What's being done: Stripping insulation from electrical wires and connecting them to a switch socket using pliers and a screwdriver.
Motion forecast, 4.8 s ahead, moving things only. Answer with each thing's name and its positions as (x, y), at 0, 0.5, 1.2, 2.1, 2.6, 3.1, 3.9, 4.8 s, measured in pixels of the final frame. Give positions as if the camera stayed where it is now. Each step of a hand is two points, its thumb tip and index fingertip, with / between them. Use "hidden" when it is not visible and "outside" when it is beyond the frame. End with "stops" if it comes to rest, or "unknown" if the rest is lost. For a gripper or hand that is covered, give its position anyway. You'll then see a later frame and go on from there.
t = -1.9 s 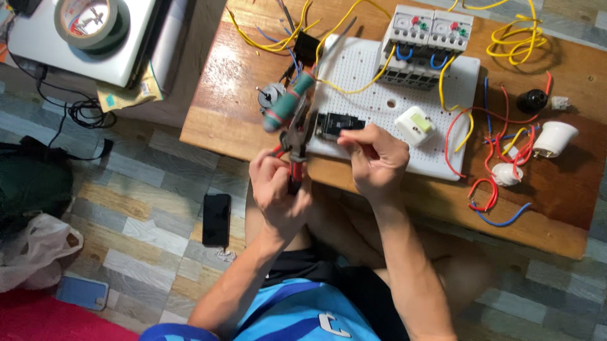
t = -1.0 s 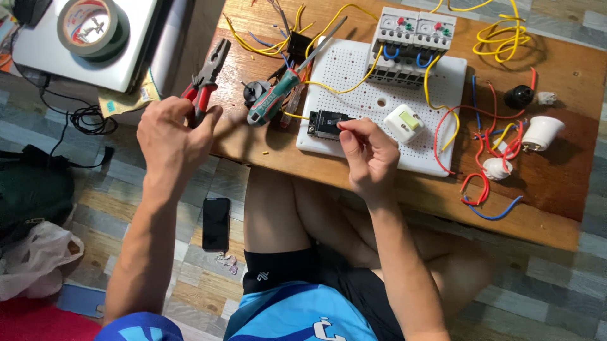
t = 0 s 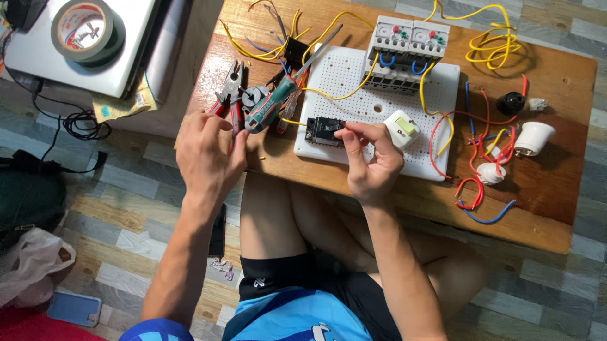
short red wire: (343, 127) (348, 123) (391, 143) (392, 139) (393, 142) (389, 147) (386, 135) (373, 140)
left hand: (244, 132)/(228, 131) (349, 135)/(350, 129) (381, 144)/(386, 146) (382, 145)/(386, 145) (382, 148)/(386, 147) (380, 149)/(390, 151) (378, 144)/(389, 136) (373, 135)/(385, 109)
right hand: (345, 131)/(343, 125) (356, 131)/(352, 126) (392, 142)/(418, 125) (403, 139)/(422, 124) (403, 136)/(414, 124) (399, 136)/(409, 138) (389, 144)/(414, 128) (432, 128)/(422, 115)

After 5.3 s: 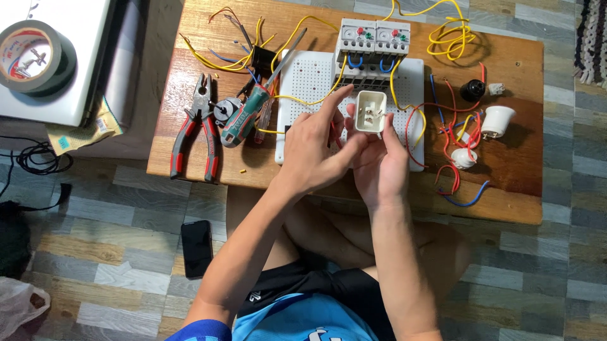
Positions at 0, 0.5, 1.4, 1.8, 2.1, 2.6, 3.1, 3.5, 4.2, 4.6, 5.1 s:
short red wire: (338, 137) (337, 137) (346, 132) (366, 139) (373, 135) (366, 131) (364, 131) (364, 132) (362, 135) (362, 135) (346, 140)
white switch socket: (370, 112) (357, 129) (378, 128) (382, 131) (382, 128) (382, 130) (377, 132) (376, 132) (373, 132) (373, 131) (377, 129)
left hand: (357, 139)/(349, 86) (359, 152)/(366, 102) (334, 143)/(351, 82) (358, 144)/(365, 144) (351, 140)/(373, 139) (352, 137)/(365, 135) (349, 138)/(362, 136) (348, 138)/(360, 136) (348, 138)/(359, 136) (349, 137)/(359, 137) (358, 143)/(362, 137)
right hand: (392, 116)/(366, 108) (370, 122)/(359, 118) (397, 134)/(388, 114) (400, 140)/(391, 119) (395, 137)/(392, 118) (390, 143)/(399, 117) (380, 149)/(395, 119) (377, 148)/(392, 118) (379, 147)/(386, 119) (379, 147)/(386, 119) (382, 144)/(390, 116)

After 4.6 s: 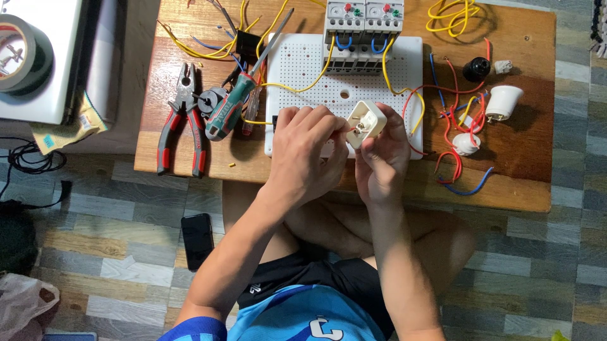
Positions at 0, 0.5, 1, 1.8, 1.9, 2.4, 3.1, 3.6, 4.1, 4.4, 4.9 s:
short red wire: (352, 130) (334, 137) (348, 133) (339, 135) (338, 134) (339, 132) (343, 126) (352, 132) (347, 125) stops
white switch socket: (365, 124) (369, 122) (368, 122) (368, 124) (368, 123) (367, 123) (367, 124) (370, 125) (361, 115) (357, 116) (351, 120)
left hand: (338, 133)/(348, 133) (347, 139)/(351, 133) (351, 128)/(351, 134) (351, 131)/(352, 133) (354, 129)/(351, 131) (352, 128)/(348, 134) (335, 127)/(351, 121) (344, 137)/(351, 136) (338, 135)/(349, 126) (334, 133)/(343, 121) (337, 132)/(344, 128)
right hand: (372, 141)/(381, 109) (375, 139)/(385, 105) (370, 139)/(381, 107) (370, 140)/(380, 109) (369, 141)/(379, 110) (364, 141)/(378, 109) (375, 138)/(383, 110) (376, 142)/(393, 111) (357, 131)/(388, 104) (366, 122)/(376, 98) (352, 126)/(349, 119)

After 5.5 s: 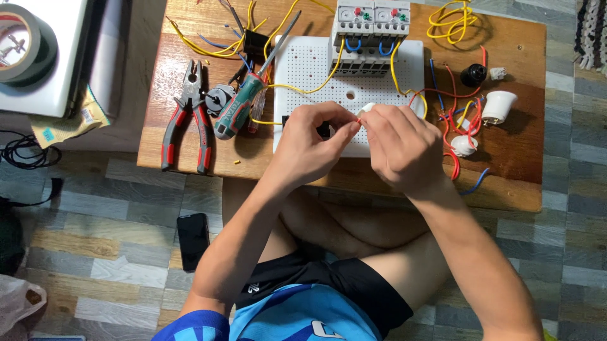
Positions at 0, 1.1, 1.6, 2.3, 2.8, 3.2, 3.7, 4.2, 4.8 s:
short red wire: (359, 120) (359, 124) (362, 128) (360, 128) (359, 134) (360, 123) stops
right hand: (366, 114)/(363, 113) (369, 118)/(366, 115) (370, 129)/(366, 136) (367, 126)/(364, 118) (365, 135)/(367, 141) (367, 124)/(360, 113) (358, 125)/(351, 119) (364, 119)/(358, 117) (370, 124)/(367, 121)

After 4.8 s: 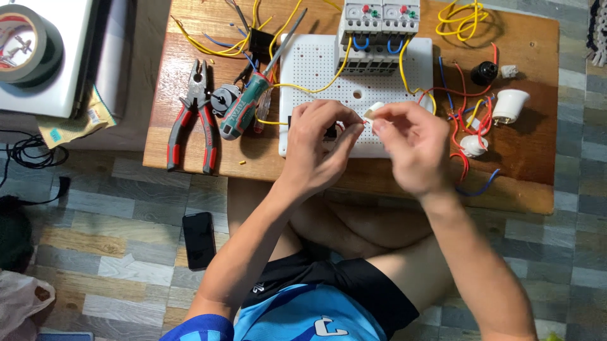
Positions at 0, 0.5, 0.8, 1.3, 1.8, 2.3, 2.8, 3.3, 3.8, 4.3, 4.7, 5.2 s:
short red wire: (365, 122) (367, 121) (365, 123) (365, 123) (366, 123) (369, 123) (368, 118) (369, 125) (373, 120) (372, 118) (373, 118) (357, 132)
white switch socket: (377, 111) (377, 111) (377, 111) (383, 120) (386, 126) (389, 107) (384, 114) stops
left hand: (359, 123)/(361, 124) (360, 124)/(362, 125) (359, 125)/(363, 125) (359, 128)/(361, 127) (360, 129)/(361, 127) (362, 128)/(362, 126) (360, 124)/(362, 121) (361, 127)/(358, 127) (363, 126)/(372, 126) (351, 125)/(372, 122) (354, 121)/(371, 121) (371, 139)/(380, 120)
right hand: (375, 122)/(371, 119) (369, 116)/(368, 113) (370, 124)/(370, 134) (386, 125)/(392, 119) (394, 137)/(390, 110) (399, 113)/(402, 96) (379, 135)/(389, 93) (379, 134)/(391, 98) (380, 135)/(394, 101) (375, 135)/(389, 99) (377, 136)/(392, 97) (384, 133)/(396, 93)

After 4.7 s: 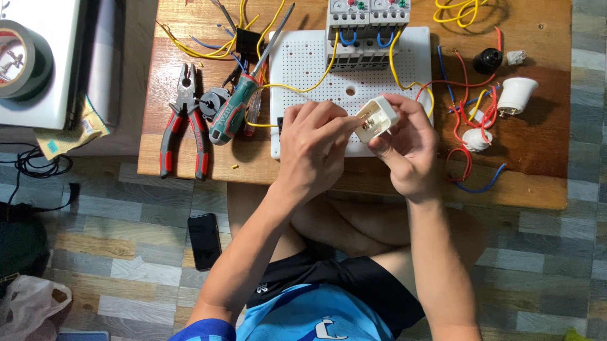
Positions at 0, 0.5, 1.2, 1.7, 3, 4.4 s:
short red wire: (364, 120) (349, 136) (367, 124) (367, 126) hidden hidden
white switch socket: (375, 118) (378, 117) (375, 119) (375, 120) (359, 127) (355, 124)
green-handled screwdriver: (245, 90) (245, 90) (245, 90) (245, 90) (245, 90) (582, 77)
left hand: (345, 125)/(363, 124) (364, 142)/(371, 123) (338, 129)/(369, 120) (335, 130)/(364, 130) (341, 134)/(349, 90) (337, 134)/(334, 84)
right hand: (371, 138)/(386, 96) (379, 135)/(391, 91) (380, 136)/(387, 93) (378, 138)/(387, 94) (379, 145)/(389, 101) outside

